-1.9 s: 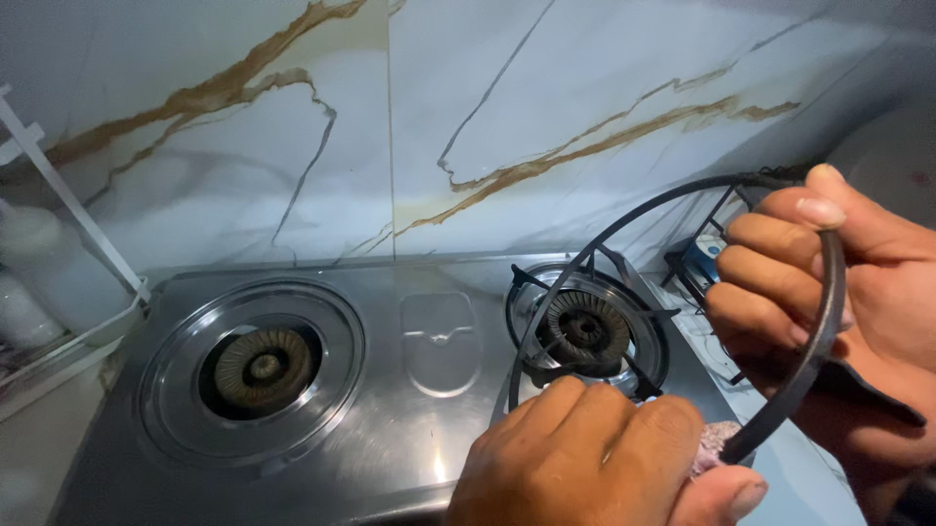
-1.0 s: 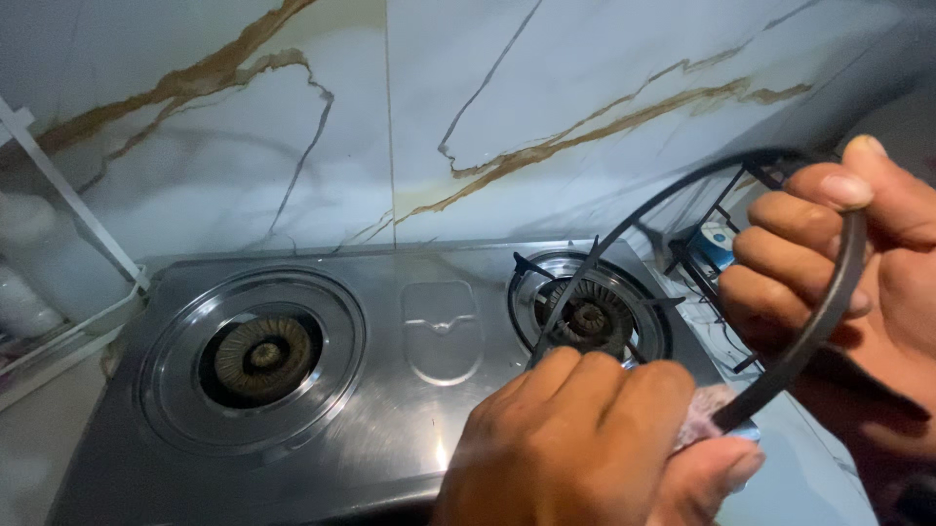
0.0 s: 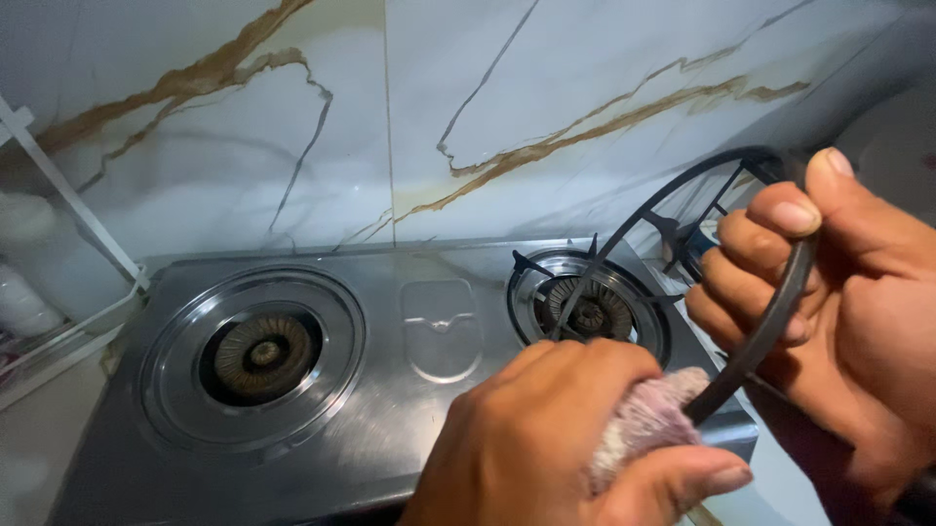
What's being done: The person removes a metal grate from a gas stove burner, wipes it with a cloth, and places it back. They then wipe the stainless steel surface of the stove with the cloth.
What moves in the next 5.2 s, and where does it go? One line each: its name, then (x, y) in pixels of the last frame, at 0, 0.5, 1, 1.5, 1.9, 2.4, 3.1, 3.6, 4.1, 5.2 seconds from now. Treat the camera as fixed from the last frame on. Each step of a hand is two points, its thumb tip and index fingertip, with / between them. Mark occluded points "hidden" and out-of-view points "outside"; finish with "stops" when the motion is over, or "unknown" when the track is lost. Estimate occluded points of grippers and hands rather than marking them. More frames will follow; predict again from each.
black metal burner grate: (682, 307) (654, 313) (552, 316) (395, 301) (367, 296) (354, 292) (324, 311) (252, 347) (205, 376) (199, 366)
pink and white striped cloth: (646, 424) (449, 422) (364, 422) (312, 423) (300, 432) (317, 419) (295, 447) (238, 496) outside outside
left hand: (741, 488)/(657, 402) (462, 352)/(477, 339) (346, 270)/(386, 333) (308, 233)/(356, 274) (298, 281)/(319, 280) (285, 275)/(294, 263) (251, 309)/(259, 301) (186, 364)/(198, 349) (117, 401)/(139, 389) (120, 411)/(78, 450)
right hand: (833, 143)/(798, 224) (777, 158)/(730, 234) (552, 259)/(549, 336) (395, 402)/(447, 418) (362, 428)/(426, 428) (421, 321)/(450, 314) (436, 291)/(427, 345) (377, 361)/(365, 386) (322, 356)/(338, 398) (272, 347)/(296, 366)

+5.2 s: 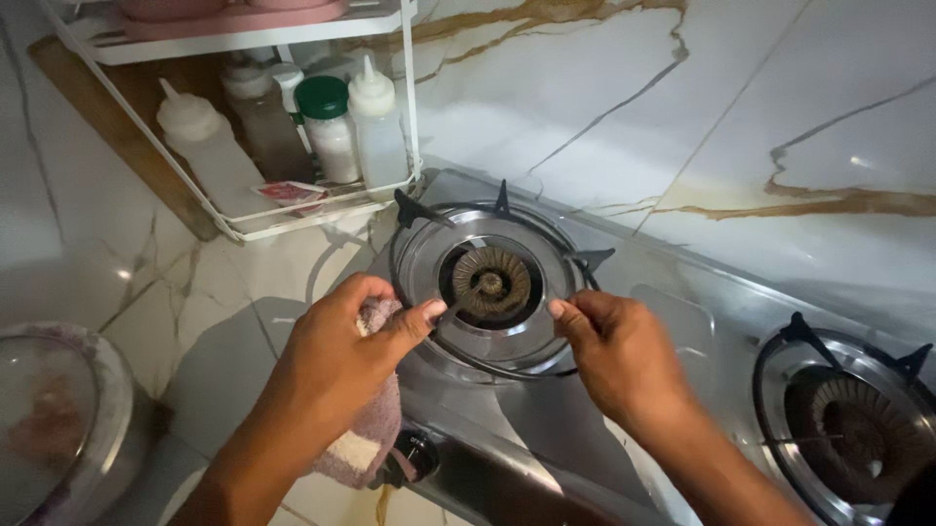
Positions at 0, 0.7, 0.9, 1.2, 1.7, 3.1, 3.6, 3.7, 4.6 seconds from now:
pink and white striped cloth: (366, 416) (394, 435) (392, 435) (392, 432) (391, 424) (411, 428) (645, 396) (651, 397) (829, 442)
left hand: (446, 304)/(394, 311) (450, 325)/(419, 344) (442, 327)/(419, 345) (433, 331)/(415, 354) (431, 323)/(418, 338) (448, 328)/(434, 330) (676, 326)/(641, 299) (698, 337)/(661, 306) (838, 419)/(856, 365)
right hand: (554, 304)/(558, 330) (543, 298)/(551, 315) (538, 300)/(545, 322) (528, 304)/(536, 322) (521, 304)/(531, 320) (563, 350)/(592, 302) (646, 426)/(618, 351) (663, 425)/(634, 379) outside/(814, 392)

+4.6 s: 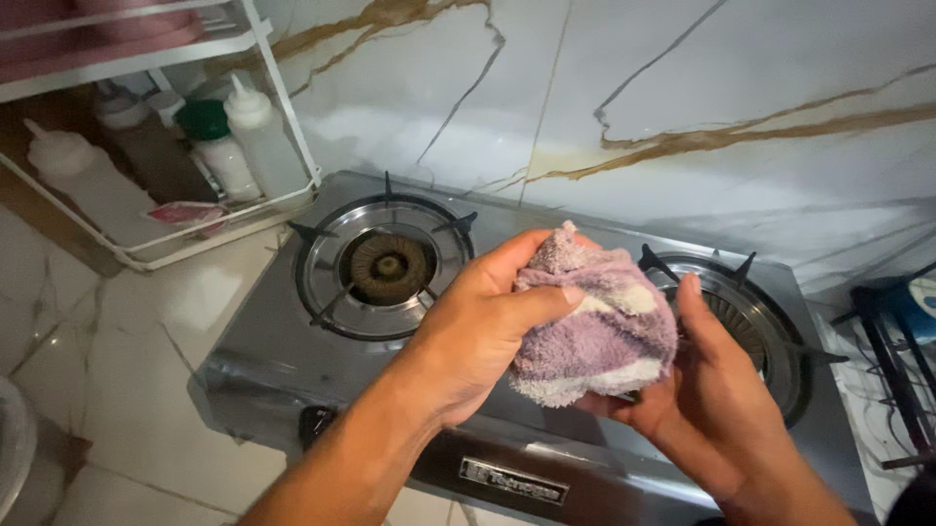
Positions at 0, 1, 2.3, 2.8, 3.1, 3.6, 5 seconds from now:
pink and white striped cloth: (592, 321) (587, 356) (539, 296) (535, 284) (524, 317) (531, 304) (532, 303)
left hand: (573, 296)/(596, 256) (567, 326)/(547, 274) (552, 345)/(552, 287) (562, 330)/(553, 275) (553, 374)/(542, 314) (560, 354)/(553, 297) (560, 356)/(556, 300)
right hand: (681, 280)/(590, 289) (628, 339)/(602, 325) (572, 405)/(600, 337) (581, 397)/(586, 347) (581, 394)/(591, 344) (579, 396)/(587, 365) (593, 387)/(597, 339)

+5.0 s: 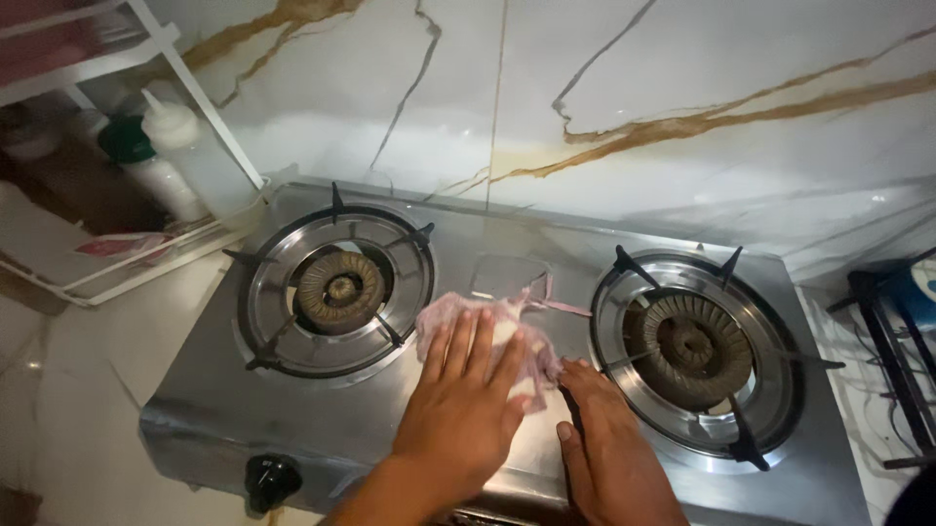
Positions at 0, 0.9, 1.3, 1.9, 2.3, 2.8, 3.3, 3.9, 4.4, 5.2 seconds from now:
pink and white striped cloth: (488, 339) (499, 296) (492, 339) (530, 299) (527, 288) (482, 342) (509, 349) (518, 291) (493, 329) (529, 310)
left hand: (522, 399)/(515, 333) (526, 341)/(518, 283) (524, 404)/(519, 337) (555, 352)/(562, 301) (545, 330)/(549, 278) (507, 400)/(508, 336) (540, 418)/(544, 351) (541, 337)/(543, 285) (519, 387)/(519, 323) (552, 363)/(557, 308)
right hand: (564, 427)/(566, 372) (565, 426)/(558, 384) (562, 425)/(574, 365) (556, 433)/(569, 364) (554, 437)/(564, 373) (557, 437)/(575, 356) (558, 434)/(578, 355) (561, 434)/(580, 362) (563, 437)/(576, 364) (562, 438)/(572, 364)

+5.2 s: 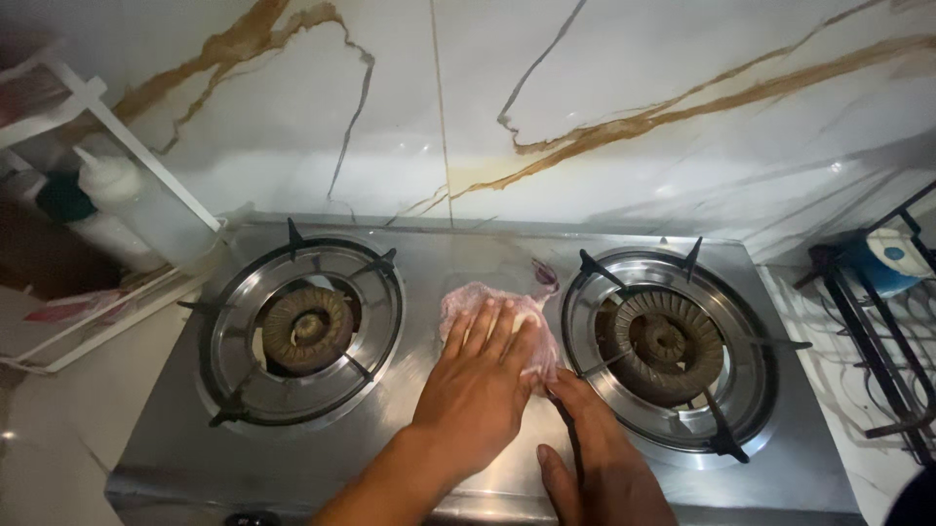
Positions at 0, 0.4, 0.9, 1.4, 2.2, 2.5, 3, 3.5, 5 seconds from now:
pink and white striped cloth: (500, 324) (474, 308) (461, 377) (498, 342) (459, 316) (455, 364) (486, 359) (494, 307) (505, 325)
left hand: (528, 377)/(529, 320) (498, 350)/(489, 293) (485, 437)/(476, 364) (527, 399)/(528, 338) (482, 355)/(473, 298) (481, 417)/(468, 350) (520, 418)/(513, 353) (519, 347)/(515, 290) (526, 373)/(531, 315)
right hand: (544, 454)/(548, 377) (546, 457)/(548, 392) (552, 438)/(554, 406) (555, 435)/(554, 419) (546, 444)/(551, 435) (548, 441)/(552, 435) (547, 441)/(549, 431) (540, 447)/(556, 411) (543, 447)/(558, 403)

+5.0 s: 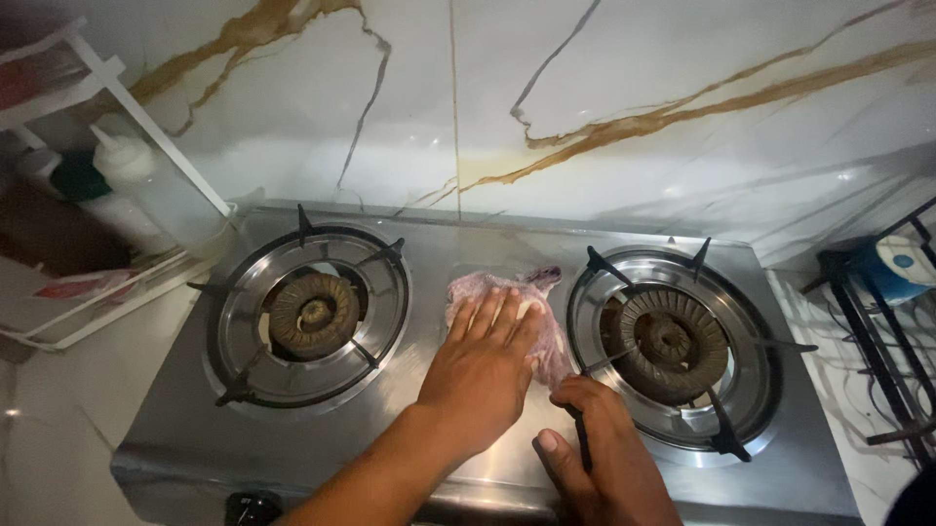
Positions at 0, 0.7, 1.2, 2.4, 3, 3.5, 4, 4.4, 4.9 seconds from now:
pink and white striped cloth: (507, 317) (500, 330) (483, 332) (457, 302) (486, 307) (470, 264) (483, 253) (502, 241) (446, 268)
left hand: (528, 364)/(534, 308) (458, 396)/(446, 337) (420, 392)/(401, 349) (410, 394)/(406, 345) (407, 391)/(405, 343) (407, 386)/(408, 341) stops
right hand: (543, 438)/(558, 395) (540, 445)/(542, 414) (492, 399)/(504, 339) (439, 363)/(447, 312) (469, 370)/(479, 316) (468, 314)/(457, 269) (465, 297)/(474, 254) (481, 276)/(490, 241) (439, 318)/(426, 274)

